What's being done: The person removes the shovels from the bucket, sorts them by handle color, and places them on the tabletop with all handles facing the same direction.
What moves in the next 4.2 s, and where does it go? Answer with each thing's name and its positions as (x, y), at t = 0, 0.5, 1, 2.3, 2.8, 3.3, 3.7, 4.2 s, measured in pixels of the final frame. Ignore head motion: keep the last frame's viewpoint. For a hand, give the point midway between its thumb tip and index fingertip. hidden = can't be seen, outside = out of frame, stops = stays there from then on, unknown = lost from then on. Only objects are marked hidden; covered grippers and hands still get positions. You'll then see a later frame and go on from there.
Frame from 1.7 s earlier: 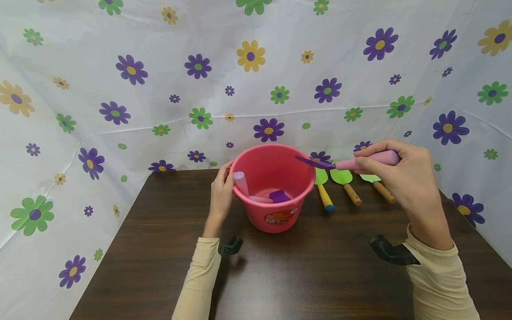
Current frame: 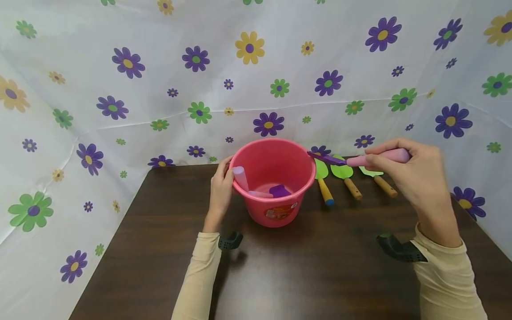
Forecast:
purple shovel with pink handle: (354, 161) (354, 161) (358, 160) (361, 169) (361, 174) (361, 180) (360, 184) (360, 187)
right hand: (374, 153) (374, 152) (378, 152) (379, 162) (377, 168) (374, 173) (373, 177) (371, 181)

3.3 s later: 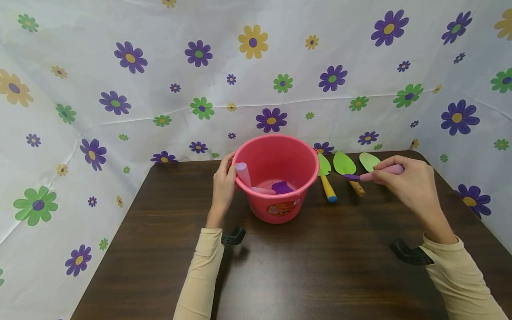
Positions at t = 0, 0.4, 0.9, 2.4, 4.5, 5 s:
purple shovel with pink handle: (365, 177) (364, 181) (364, 184) (365, 196) hidden (356, 222)
right hand: (378, 170) (377, 174) (375, 178) (375, 191) unknown

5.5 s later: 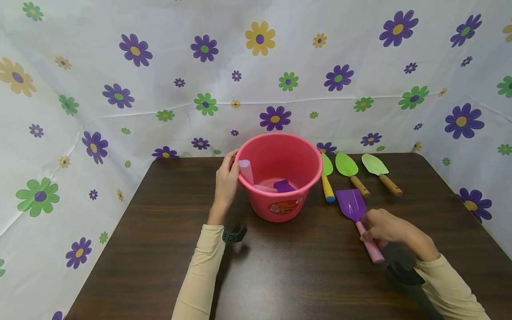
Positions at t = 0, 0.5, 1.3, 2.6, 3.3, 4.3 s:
right hand: (366, 239) (364, 239) (361, 234) (349, 190) (329, 168) (280, 154)

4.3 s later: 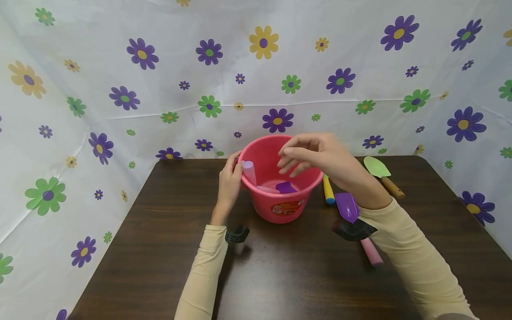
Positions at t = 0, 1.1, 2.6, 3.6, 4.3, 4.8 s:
purple shovel with pink handle: (276, 191) (276, 191) (276, 191) (279, 191) (281, 190) (288, 189)
right hand: (283, 155) (247, 157) (252, 173) (258, 185) (268, 191) (279, 189)

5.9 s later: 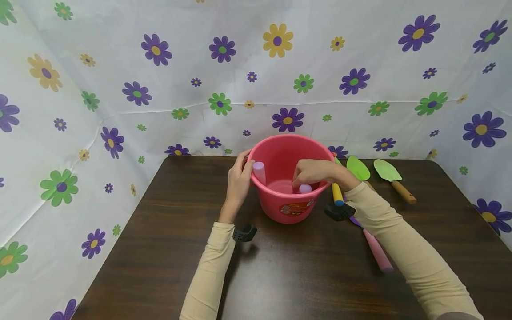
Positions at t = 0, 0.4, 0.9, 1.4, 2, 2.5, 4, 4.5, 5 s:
purple shovel with pink handle: (301, 189) (294, 189) (294, 188) (295, 188) (291, 182) (289, 180) (290, 175) (293, 167) (296, 160)
right hand: (295, 192) (292, 185) (294, 188) (294, 188) (298, 178) (291, 176) (298, 165) (305, 156) (312, 147)

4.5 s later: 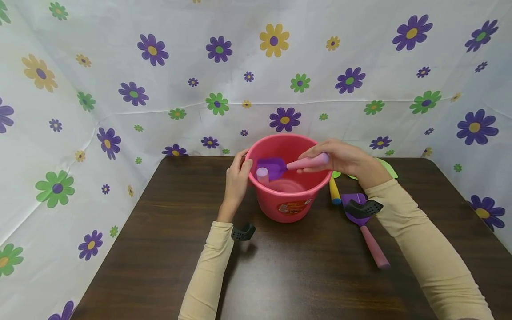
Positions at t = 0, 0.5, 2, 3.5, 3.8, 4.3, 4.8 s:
purple shovel with pink handle: (290, 166) (293, 159) (315, 142) (362, 144) (369, 146) (374, 148) (378, 149)
right hand: (302, 155) (309, 146) (342, 134) (385, 148) (387, 152) (391, 154) (393, 156)

